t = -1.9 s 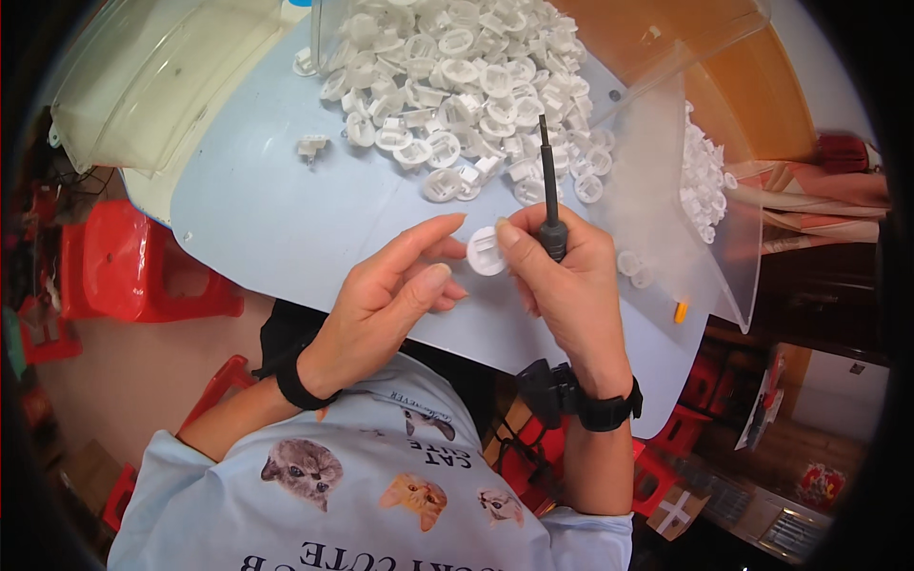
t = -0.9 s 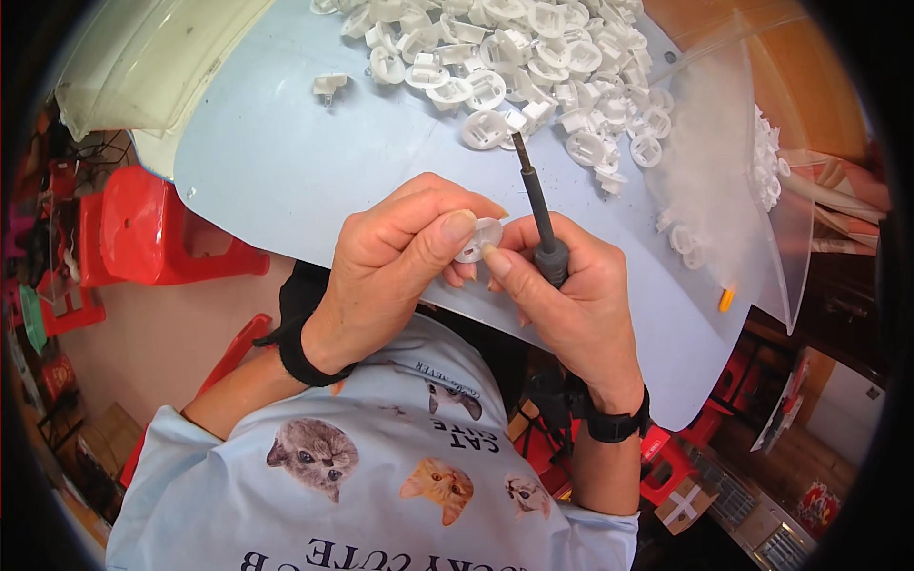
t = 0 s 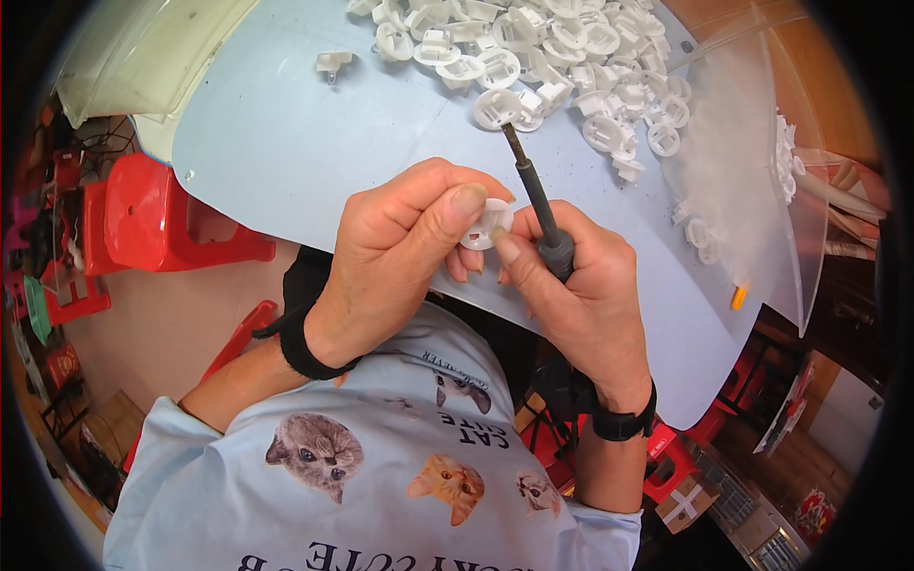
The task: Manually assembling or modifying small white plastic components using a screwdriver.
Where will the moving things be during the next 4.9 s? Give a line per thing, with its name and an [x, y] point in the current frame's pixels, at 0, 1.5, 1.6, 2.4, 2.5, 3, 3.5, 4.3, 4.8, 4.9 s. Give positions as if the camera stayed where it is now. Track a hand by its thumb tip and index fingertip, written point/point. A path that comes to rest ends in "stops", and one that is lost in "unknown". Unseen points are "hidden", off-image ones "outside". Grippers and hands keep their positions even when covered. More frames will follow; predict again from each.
dark gray screwdriver: [547, 223] [542, 246] [542, 246] [547, 246] [547, 247] [523, 263] [583, 226] [555, 246] [533, 257] [524, 267]
round white plastic component: [487, 224] [500, 224] [499, 224] [497, 225] [498, 225] [504, 223] [513, 215] [505, 220] stops
left hand: [470, 193]/[504, 200] [494, 221]/[518, 205] [492, 220]/[517, 204] [488, 243]/[521, 210] [491, 240]/[521, 210] [503, 224]/[522, 217] [483, 224]/[522, 198] [508, 226]/[525, 207] [507, 221]/[527, 218] [509, 220]/[527, 224]
right hand: [504, 242]/[510, 238] [523, 263]/[533, 251] [524, 263]/[532, 251] [531, 266]/[539, 252] [533, 264]/[540, 250] [521, 266]/[534, 253] [531, 234]/[541, 231] [534, 258]/[538, 248] [524, 263]/[537, 255] [518, 266]/[535, 259]

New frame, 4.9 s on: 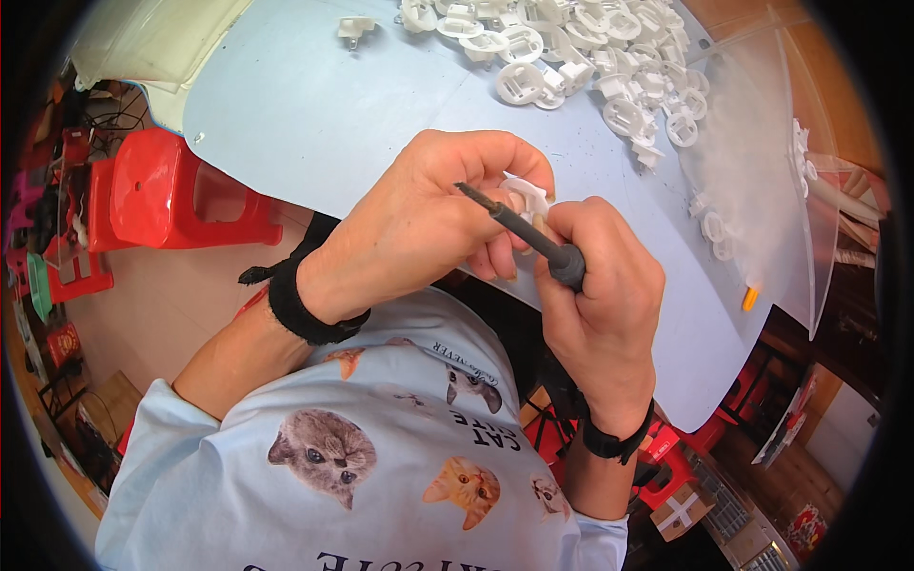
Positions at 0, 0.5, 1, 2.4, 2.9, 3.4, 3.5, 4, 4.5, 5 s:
dark gray screwdriver: [543, 244] [597, 218] [616, 207] [605, 193] [583, 278] [577, 272] [577, 271] [561, 265] [562, 268] [577, 272]
round white plastic component: [526, 198] [532, 200] [540, 201] [537, 192] [526, 173] [527, 175] [527, 175] [522, 176] [518, 176] [510, 165]
left hand: [530, 193]/[547, 200] [508, 198]/[546, 190] [520, 189]/[549, 181] [521, 170]/[544, 163] [517, 155]/[539, 154] [518, 159]/[538, 157] [518, 159]/[538, 156] [509, 156]/[531, 156] [505, 159]/[527, 160] [495, 148]/[518, 140]
right hand: [536, 243]/[554, 235] [548, 232]/[563, 227] [559, 218]/[561, 224] [553, 209]/[558, 219] [584, 308]/[594, 289] [577, 300]/[594, 282] [577, 302]/[596, 278] [562, 313]/[576, 272] [555, 306]/[569, 271] [579, 321]/[602, 276]

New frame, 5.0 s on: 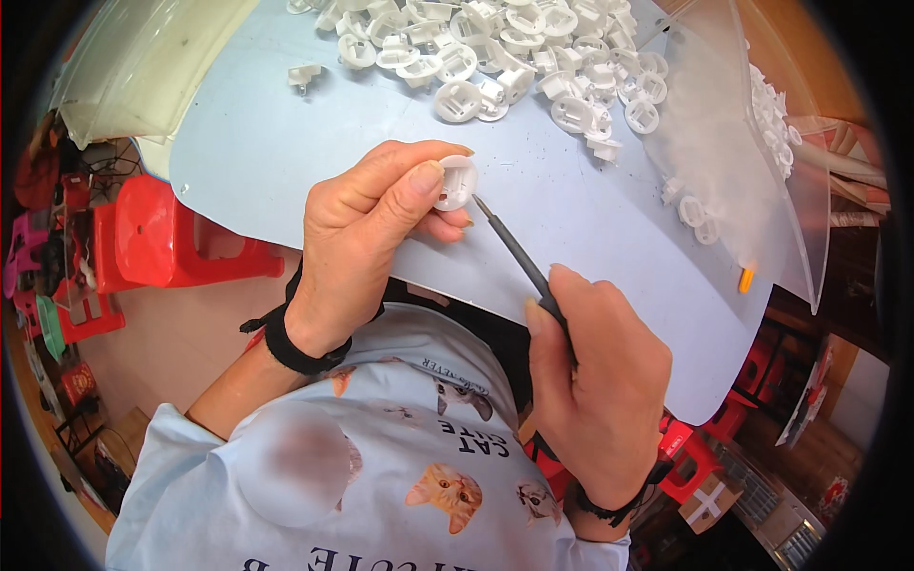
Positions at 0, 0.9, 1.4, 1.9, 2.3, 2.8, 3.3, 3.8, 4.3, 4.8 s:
dark gray screwdriver: [534, 277] [512, 260] [502, 256] [487, 261] [574, 250] [566, 242] [511, 199] [531, 291] [510, 283] [492, 263]
round white plastic component: [454, 183] [452, 193] [460, 203] [477, 218] [448, 197] [447, 193] [458, 203] [442, 186] [445, 190] [455, 201]
left hand: [433, 170]/[463, 157] [425, 169]/[465, 166] [435, 180]/[470, 182] [466, 217]/[487, 210] [426, 171]/[461, 170] [418, 158]/[459, 168] [429, 181]/[463, 172] [402, 155]/[449, 152] [410, 163]/[452, 159] [440, 194]/[466, 177]
right hand: [543, 325]/[557, 279] [558, 321]/[549, 269] [556, 325]/[540, 271] [519, 333]/[491, 276] [569, 289]/[586, 257] [554, 278]/[576, 268] [479, 227]/[496, 239] [538, 336]/[555, 298] [525, 328]/[527, 295] [515, 321]/[519, 298]

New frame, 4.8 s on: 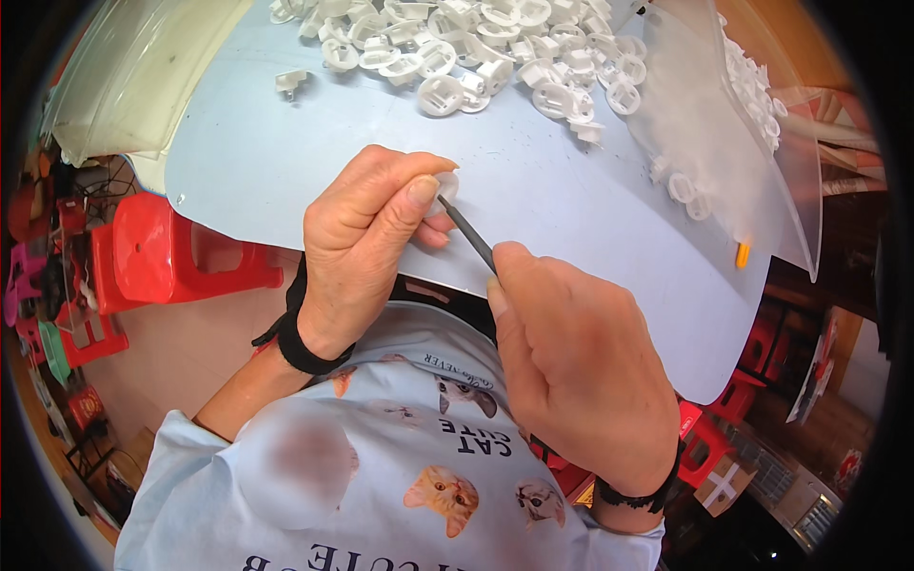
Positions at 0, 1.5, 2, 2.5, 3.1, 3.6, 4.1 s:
dark gray screwdriver: [481, 248] [496, 174] [671, 156] [615, 101] [604, 116] [560, 146] [558, 151]
round white plastic component: [441, 191] [438, 184] [590, 175] hidden hidden hidden hidden
round white plastic component: [586, 130] [586, 130] [586, 130] [581, 123] [545, 150] [468, 184] [466, 184]
left hand: [426, 185]/[450, 168] [400, 165]/[436, 150] [407, 182]/[438, 156] [424, 192]/[456, 173] [436, 186]/[466, 165] [421, 174]/[460, 148] [428, 170]/[454, 156]
right hand: [508, 304]/[511, 280] [464, 204]/[474, 212] [616, 199]/[621, 204] [610, 114]/[617, 112] [569, 141]/[577, 159] [502, 176]/[504, 188] [510, 167]/[512, 180]

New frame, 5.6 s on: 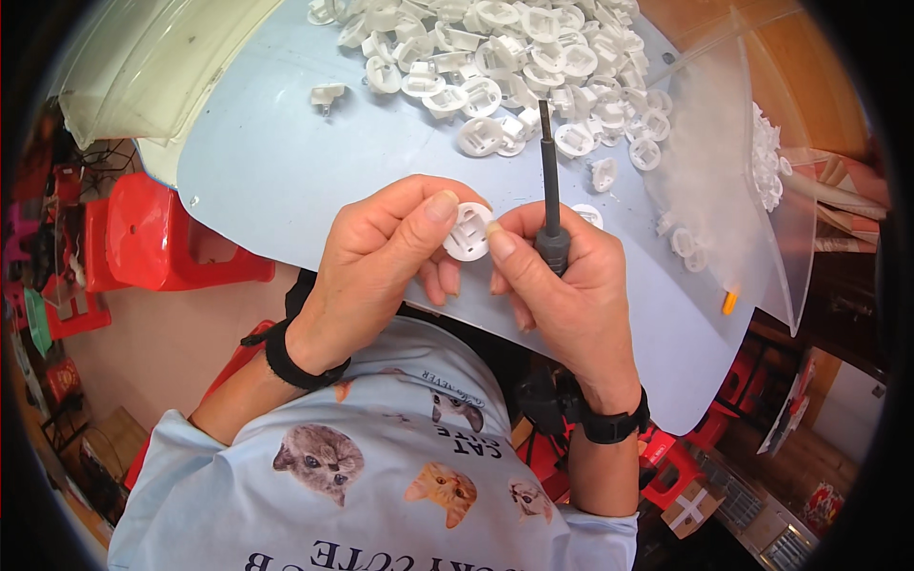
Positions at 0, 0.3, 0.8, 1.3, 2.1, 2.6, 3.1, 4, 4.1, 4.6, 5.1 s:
dark gray screwdriver: [551, 214] [545, 225] [566, 220] [559, 228] [537, 241] [516, 253] [506, 263] [475, 283] [490, 270] [564, 245] [582, 283]
round white plastic component: [468, 231] [468, 206] [481, 216] [482, 224] [475, 228] [469, 234] [468, 242] [460, 242] [455, 250] [477, 251] [473, 231]
left hand: [441, 198]/[477, 212] [433, 200]/[462, 171] [457, 248]/[470, 183] [457, 255]/[475, 196] [449, 253]/[469, 186] [448, 253]/[474, 208] [463, 249]/[475, 212] [435, 247]/[464, 235] [432, 250]/[464, 229] [453, 249]/[480, 226] [460, 232]/[489, 195]
right hand: [495, 236]/[497, 243] [491, 234]/[488, 253] [506, 233]/[500, 236] [490, 249]/[495, 247] [485, 256]/[492, 241] [484, 272]/[500, 258] [486, 278]/[504, 264] [472, 284]/[490, 276] [478, 282]/[495, 271] [503, 268]/[505, 264] [538, 304]/[546, 289]

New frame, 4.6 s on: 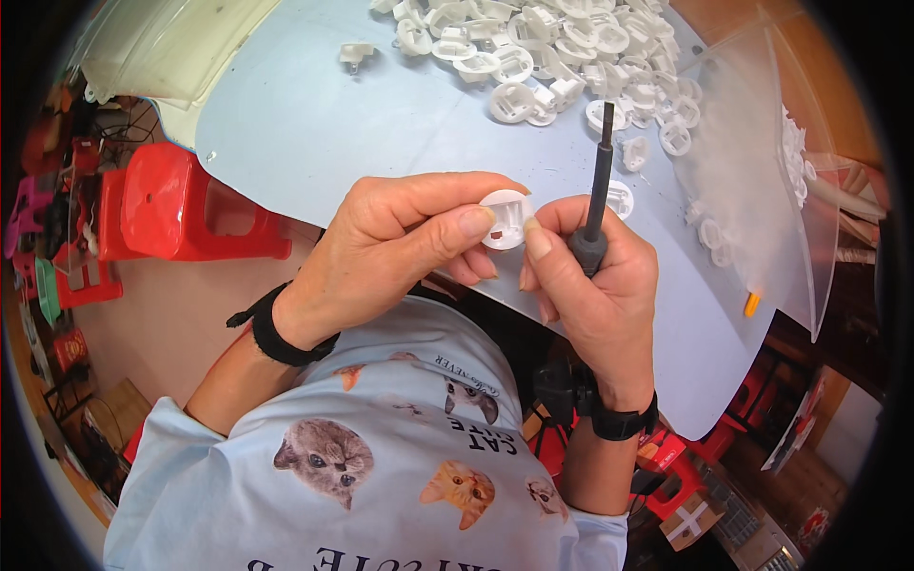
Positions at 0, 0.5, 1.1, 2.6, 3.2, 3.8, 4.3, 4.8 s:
dark gray screwdriver: [596, 217] [613, 259] [569, 281] [539, 268] [554, 283] [560, 280] [553, 272] [531, 259]
round white plastic component: [504, 218] [503, 195] [510, 190] [492, 194] [494, 190] [492, 186] [497, 190] [503, 200]
left hand: [480, 210]/[509, 193] [490, 187]/[520, 161] [495, 184]/[518, 161] [481, 182]/[506, 176] [479, 184]/[501, 160] [470, 167]/[498, 150] [479, 174]/[502, 155] [491, 190]/[513, 174]
right hand: [531, 236]/[533, 234] [566, 278]/[574, 264] [573, 315]/[587, 294] [548, 314]/[557, 297] [569, 320]/[580, 289] [576, 313]/[580, 294] [580, 320]/[583, 288] [563, 331]/[562, 280]

